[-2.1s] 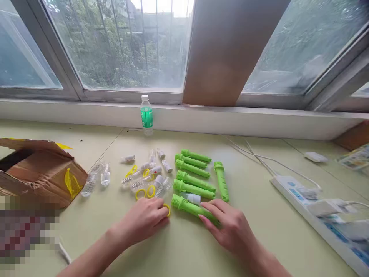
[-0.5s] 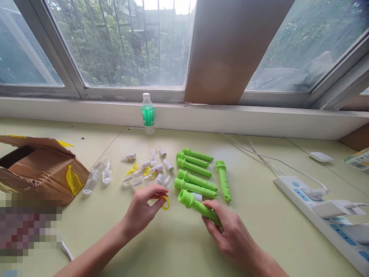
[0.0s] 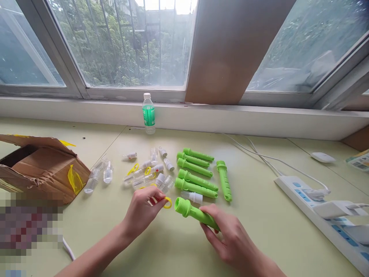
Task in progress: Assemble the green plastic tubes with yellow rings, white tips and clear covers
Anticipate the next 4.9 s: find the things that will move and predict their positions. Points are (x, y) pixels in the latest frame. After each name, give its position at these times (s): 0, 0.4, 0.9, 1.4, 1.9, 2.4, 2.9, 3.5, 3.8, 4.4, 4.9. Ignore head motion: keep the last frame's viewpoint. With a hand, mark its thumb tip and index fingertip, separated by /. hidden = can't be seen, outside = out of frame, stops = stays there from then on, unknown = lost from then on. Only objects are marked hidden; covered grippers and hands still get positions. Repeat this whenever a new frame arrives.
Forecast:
green plastic tube: (197, 214) (192, 221) (196, 214) (196, 213) (196, 213) (196, 214) (196, 214) (196, 214) (195, 208) (194, 175) (193, 168)
yellow ring: (167, 202) (168, 202) (173, 200) (175, 200) (176, 201) (176, 203) (175, 203) (175, 202) (175, 195) (181, 160) (182, 156)
left hand: (166, 198)/(162, 205) (166, 199)/(161, 207) (174, 204)/(178, 204) (178, 210)/(177, 202) (178, 209)/(176, 204) (179, 215)/(173, 210) (178, 212)/(171, 211) (178, 212)/(174, 210) (177, 205)/(176, 205) (184, 160)/(180, 161) (188, 162)/(183, 158)
right hand: (207, 225)/(200, 214) (204, 229)/(195, 219) (207, 222)/(198, 212) (208, 220)/(198, 210) (208, 221)/(199, 210) (206, 222)/(197, 211) (204, 224)/(196, 212) (204, 226)/(197, 212) (203, 219)/(196, 206) (198, 182)/(195, 176) (195, 174)/(194, 166)

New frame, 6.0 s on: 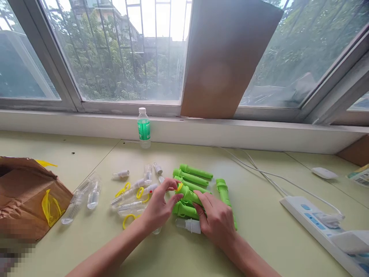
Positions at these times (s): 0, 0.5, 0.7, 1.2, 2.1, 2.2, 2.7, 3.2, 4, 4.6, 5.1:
white tip with red button: (190, 225) (190, 225) (190, 225) (190, 238) (186, 253) stops
green plastic tube: (191, 212) (191, 212) (191, 212) (191, 212) (191, 212) (191, 212) (191, 212) (194, 224) (194, 227) (197, 227) (194, 222)
left hand: (181, 194)/(177, 193) (182, 200)/(176, 195) (184, 204)/(176, 196) (182, 203)/(175, 198) (185, 206)/(174, 197) (187, 209)/(174, 197) (186, 207)/(173, 200) (185, 204)/(174, 191) (183, 202)/(172, 194) stops
right hand: (196, 203)/(194, 193) (196, 205)/(193, 195) (196, 205)/(193, 195) (196, 206)/(192, 196) (194, 205)/(189, 200) (194, 205)/(189, 202) (193, 205)/(187, 204) (190, 209)/(190, 200) (190, 207)/(187, 203) (190, 210)/(190, 202) (189, 206)/(186, 203)

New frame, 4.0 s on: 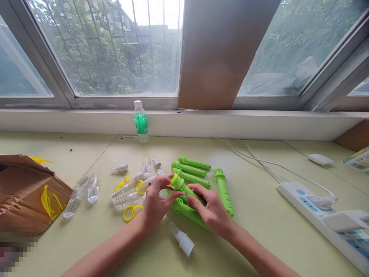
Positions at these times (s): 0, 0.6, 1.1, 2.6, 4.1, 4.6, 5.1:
yellow ring: (174, 178) (176, 179) (175, 178) (178, 181) (181, 182) stops
left hand: (181, 193)/(170, 185) (179, 191)/(173, 185) (179, 192)/(172, 186) (181, 195)/(174, 188) (180, 194)/(177, 191) stops

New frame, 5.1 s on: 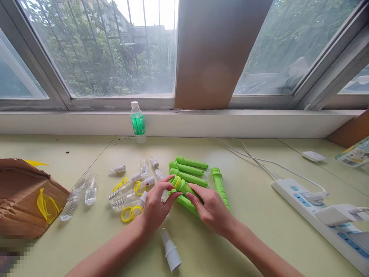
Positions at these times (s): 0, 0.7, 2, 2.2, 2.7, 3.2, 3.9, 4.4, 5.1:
right hand: (188, 194)/(184, 192) (189, 196)/(189, 191) (184, 202)/(186, 196) (186, 200)/(191, 199) (187, 197)/(184, 193) (190, 192)/(188, 195) (189, 194)/(185, 191) (188, 198)/(189, 194) (188, 199)/(188, 195)

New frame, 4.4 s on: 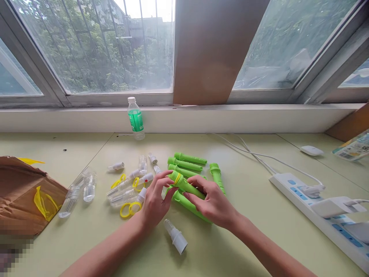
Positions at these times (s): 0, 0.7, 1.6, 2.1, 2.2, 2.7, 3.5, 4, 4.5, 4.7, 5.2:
right hand: (187, 193)/(187, 190) (186, 194)/(186, 190) (186, 189)/(183, 191) (186, 192)/(187, 188) (186, 192)/(184, 190) (185, 195)/(184, 189) (184, 196)/(187, 190) (188, 188)/(188, 199) (185, 192)/(188, 195) (186, 187)/(189, 201) (187, 189)/(189, 198)

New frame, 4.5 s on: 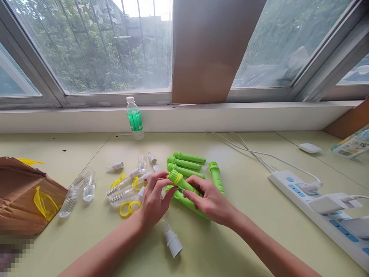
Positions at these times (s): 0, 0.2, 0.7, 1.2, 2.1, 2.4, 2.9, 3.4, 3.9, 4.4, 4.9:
green plastic tube: (186, 185) (186, 185) (186, 186) (187, 186) (186, 186) (186, 186) (186, 186) (184, 187) (187, 180) stops
yellow ring: (178, 179) (179, 178) (179, 179) (180, 181) (178, 178) (178, 178) (178, 178) (177, 179) (180, 173) stops
left hand: (173, 187)/(173, 184) (173, 188)/(173, 182) (175, 188)/(174, 183) (175, 189)/(174, 186) (172, 188)/(174, 184) (172, 187)/(175, 182) (172, 186)/(174, 183) (171, 188)/(167, 190) (170, 187)/(171, 182) (166, 177)/(166, 169) (151, 174)/(156, 173)
right hand: (184, 190)/(187, 194) (185, 186)/(188, 199) (185, 188)/(188, 197) (184, 193)/(187, 189) (185, 187)/(186, 198) (185, 186)/(187, 199) (186, 186)/(187, 199) (185, 186)/(183, 197) (188, 182)/(187, 196) stops

